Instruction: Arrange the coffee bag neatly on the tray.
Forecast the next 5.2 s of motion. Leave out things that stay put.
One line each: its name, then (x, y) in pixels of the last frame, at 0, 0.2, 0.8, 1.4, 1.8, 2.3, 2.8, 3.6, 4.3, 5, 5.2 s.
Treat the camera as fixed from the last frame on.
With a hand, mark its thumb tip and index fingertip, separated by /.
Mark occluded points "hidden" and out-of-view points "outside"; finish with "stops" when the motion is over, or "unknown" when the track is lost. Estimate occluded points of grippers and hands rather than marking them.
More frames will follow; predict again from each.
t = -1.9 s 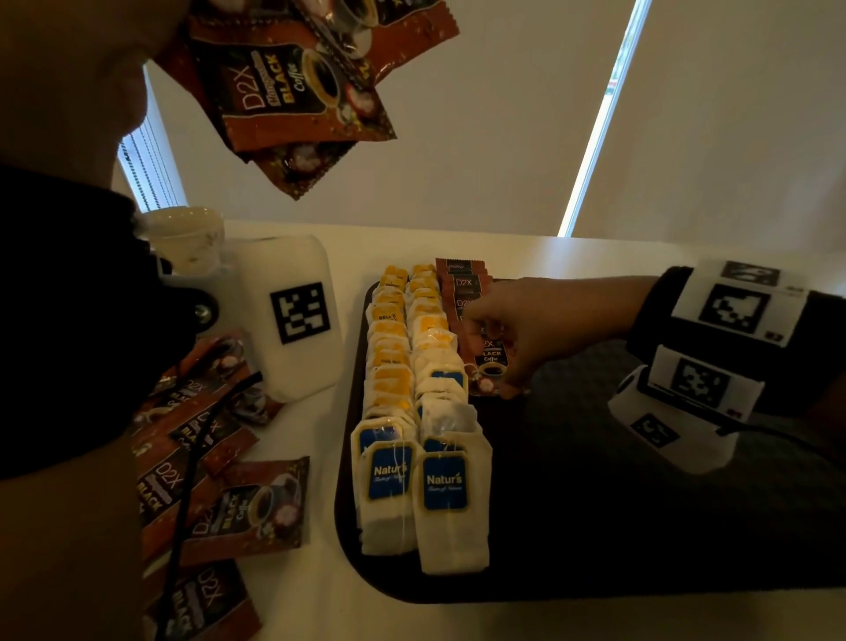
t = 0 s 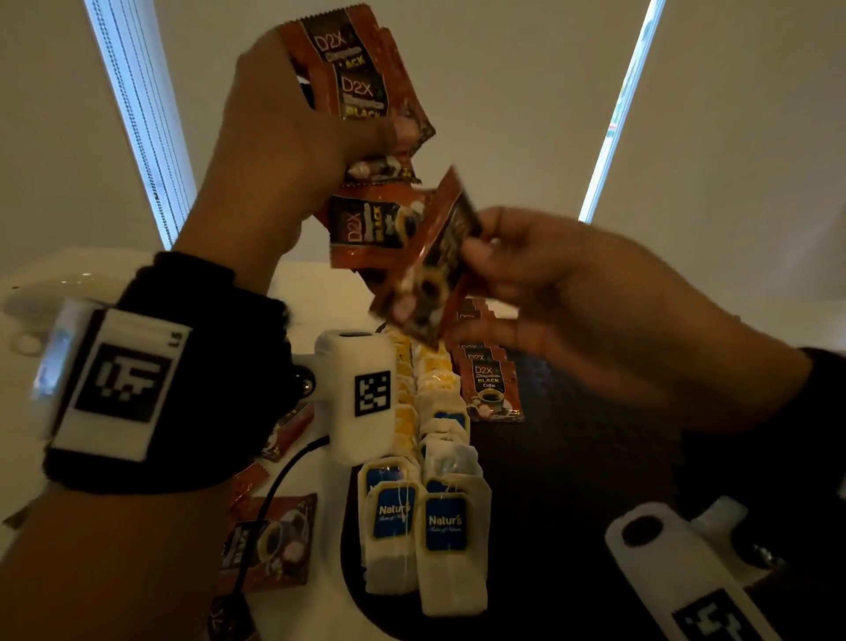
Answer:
bunch of red coffee sachets: (364, 126) (380, 124) (414, 133) (371, 143) (375, 144) (386, 150) (397, 156) (441, 144) (435, 144) (410, 133) (418, 137)
red coffee sachet: (428, 259) (415, 278) (458, 218) (560, 303) (526, 404) (494, 418) (490, 402) (514, 404) stops
red coffee sachet: (374, 225) (377, 231) (389, 208) (401, 182) (403, 185) (415, 190) (427, 194) (491, 207) (492, 210) (548, 274) (552, 383)
left hand: (418, 114)/(351, 57) (438, 126)/(354, 56) (454, 163)/(420, 129) (420, 116)/(360, 77) (417, 122)/(369, 86) unknown
right hand: (462, 251)/(432, 243) (444, 267)/(423, 264) (472, 206)/(467, 193) (560, 281)/(559, 273) (537, 365)/(532, 363) (506, 388)/(513, 386) (493, 382)/(504, 370) (490, 209)/(482, 219) (507, 208)/(505, 193) (556, 275)/(539, 284) (561, 375)/(550, 365)

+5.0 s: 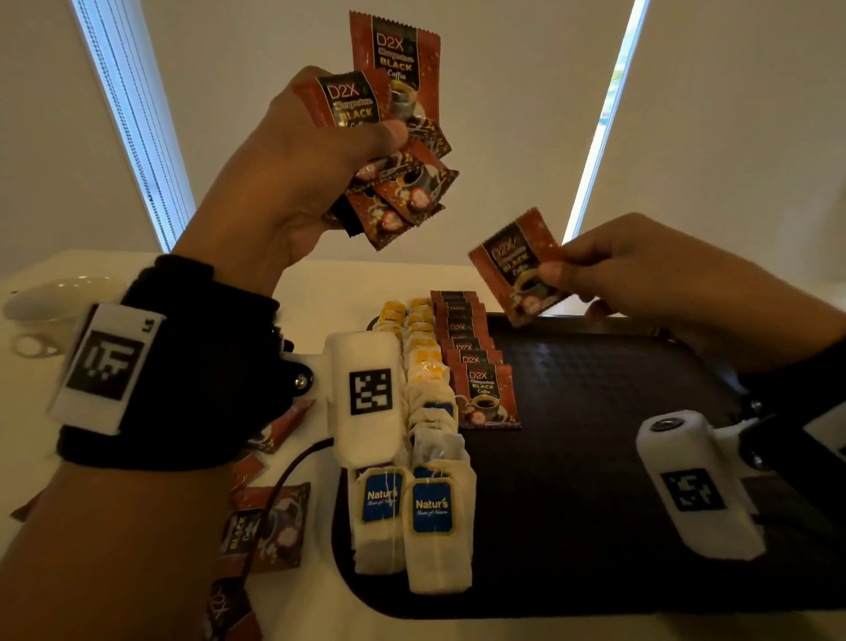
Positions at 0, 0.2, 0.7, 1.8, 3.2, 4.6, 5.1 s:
bunch of red coffee sachets: (387, 130) (396, 134) (401, 139) (401, 146) (407, 201) hidden hidden
red coffee sachet: (524, 266) (532, 372) (499, 410) (487, 420) (478, 400) stops
left hand: (407, 121)/(374, 88) (416, 127)/(382, 94) (422, 137)/(385, 103) (423, 141)/(388, 107) (439, 203)/(420, 169) unknown
right hand: (535, 266)/(520, 275) (544, 364)/(534, 354) (508, 405)/(536, 420) (466, 414)/(500, 403) (556, 322)/(559, 310) unknown

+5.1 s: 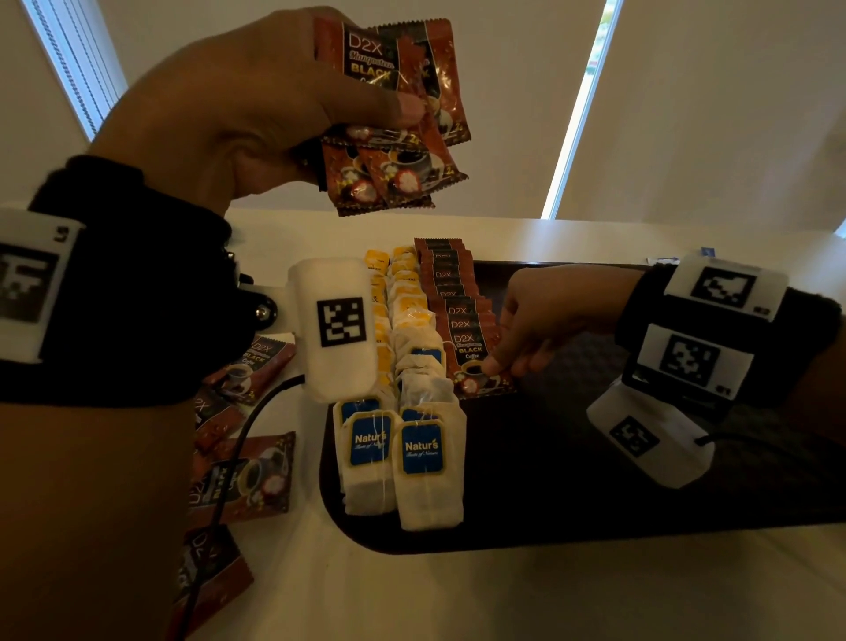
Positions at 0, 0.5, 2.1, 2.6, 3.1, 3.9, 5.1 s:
bunch of red coffee sachets: hidden hidden hidden hidden (419, 76) (424, 119) (478, 190)
red coffee sachet: hidden hidden (546, 130) (529, 379) (500, 382) (484, 372) (498, 327)

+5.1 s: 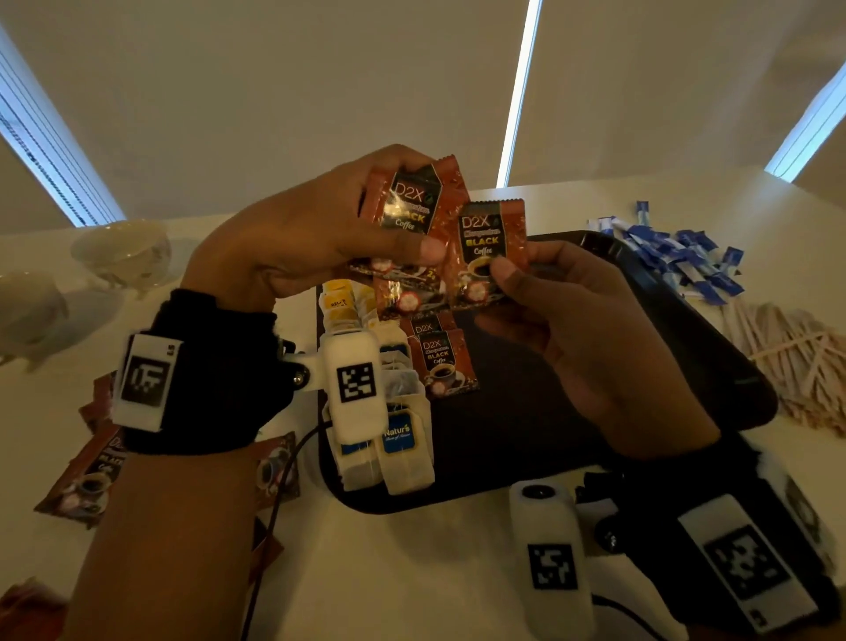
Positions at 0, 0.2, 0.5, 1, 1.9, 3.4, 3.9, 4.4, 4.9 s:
bunch of red coffee sachets: (410, 231) (392, 213) (370, 203) (378, 206) (394, 223) (359, 209) (359, 210) (360, 210) (375, 221)
red coffee sachet: (486, 254) (491, 276) (494, 365) (450, 394) (420, 374) stops
red coffee sachet: hidden hidden hidden hidden hidden (453, 420) (444, 404) (444, 401) (432, 401)
left hand: (448, 258)/(451, 191) (418, 235)/(424, 165) (400, 224)/(397, 148) (408, 229)/(403, 152) (419, 243)/(422, 175) (389, 227)/(395, 147) (389, 229)/(395, 149) (387, 227)/(396, 149) (398, 243)/(413, 165)
right hand: (501, 265)/(495, 250) (524, 267)/(516, 265) (520, 356)/(514, 355) (480, 379)/(485, 387) (456, 189)/(456, 201) (484, 399)/(468, 372) (474, 387)/(463, 374) (467, 370)/(465, 361) (450, 276)/(446, 274)

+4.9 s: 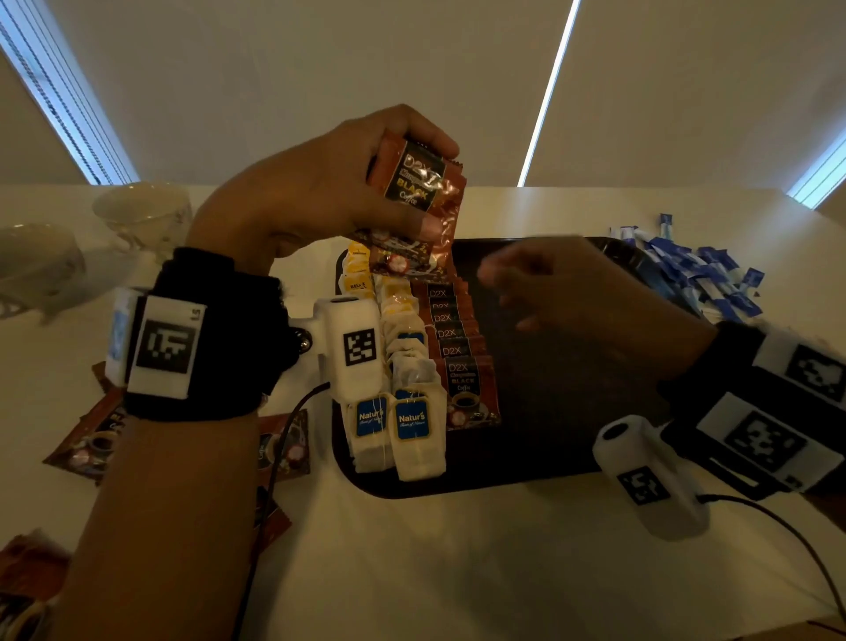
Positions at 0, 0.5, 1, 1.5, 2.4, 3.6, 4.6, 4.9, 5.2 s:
bunch of red coffee sachets: (416, 205) (443, 219) (446, 189) (415, 173) (414, 178) (437, 165) (416, 167) stops
red coffee sachet: hidden (480, 221) (512, 217) (495, 428) (468, 419) (478, 391) (478, 391) hidden hidden
red coffee sachet: hidden hidden (459, 211) (429, 206) (425, 213) (477, 237) (481, 429) (476, 434) (469, 416)
left hand: (440, 228)/(460, 151) (473, 254)/(492, 161) (464, 198)/(484, 118) (418, 179)/(434, 96) (425, 187)/(436, 105) (477, 181)/(482, 130) (414, 147)/(434, 105) stops
right hand: (482, 268)/(476, 267) (490, 227)/(484, 214) (545, 224)/(535, 221) (510, 403)/(506, 395) (466, 441)/(459, 394) (494, 237)/(486, 250) (491, 417)/(515, 437) (476, 455)/(481, 419) (464, 430)/(467, 396)

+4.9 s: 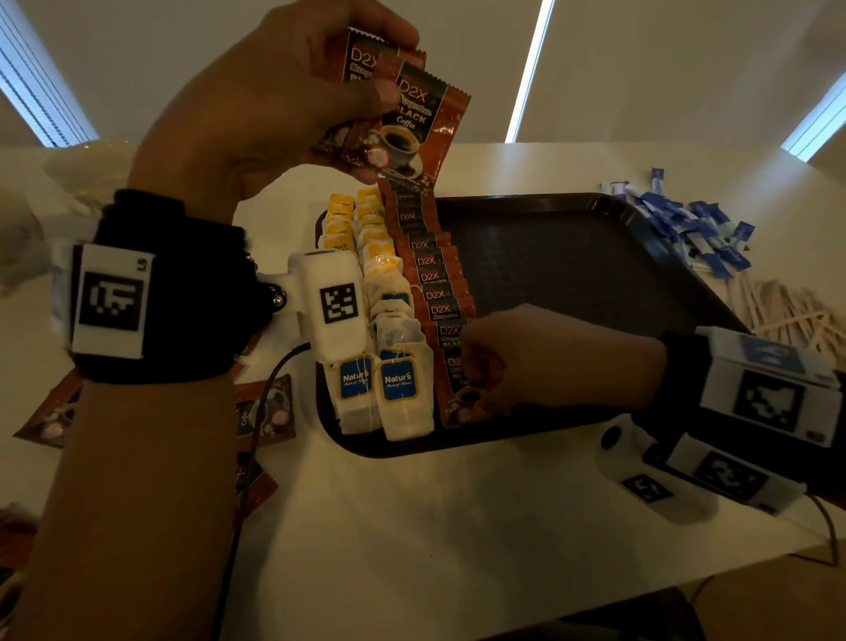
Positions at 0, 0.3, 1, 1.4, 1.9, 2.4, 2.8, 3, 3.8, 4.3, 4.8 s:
bunch of red coffee sachets: (397, 108) (394, 107) (394, 109) (406, 96) (375, 94) (373, 95) (377, 96) (380, 97) (407, 130) (380, 123) (382, 123)
red coffee sachet: (464, 390) (456, 373) (456, 352) (452, 347) (452, 347) hidden hidden hidden hidden hidden hidden
red coffee sachet: (414, 126) (406, 123) (400, 122) (443, 146) (491, 369) (464, 376) (459, 372) (456, 362) (443, 342) stops
red coffee sachet: hidden hidden hidden hidden (371, 95) (369, 92) (373, 93) (374, 95) (440, 160) (489, 365) (470, 385)
left hand: (394, 80)/(412, 34) (391, 78)/(409, 30) (393, 86)/(412, 36) (443, 116)/(455, 62) (389, 82)/(394, 15) (391, 82)/(389, 26) (395, 82)/(395, 32) (398, 86)/(395, 33) (465, 172)/(461, 124) (388, 97)/(404, 78) (392, 102)/(408, 81)
right hand: (464, 413)/(469, 377) (453, 389)/(456, 356) (449, 356)/(444, 328) (472, 159)/(465, 182) (509, 347)/(511, 359) (477, 355)/(490, 373) (468, 387)/(473, 360) (466, 382)/(464, 357) (464, 162)/(459, 171) (510, 340)/(508, 345) (474, 359)/(481, 324)

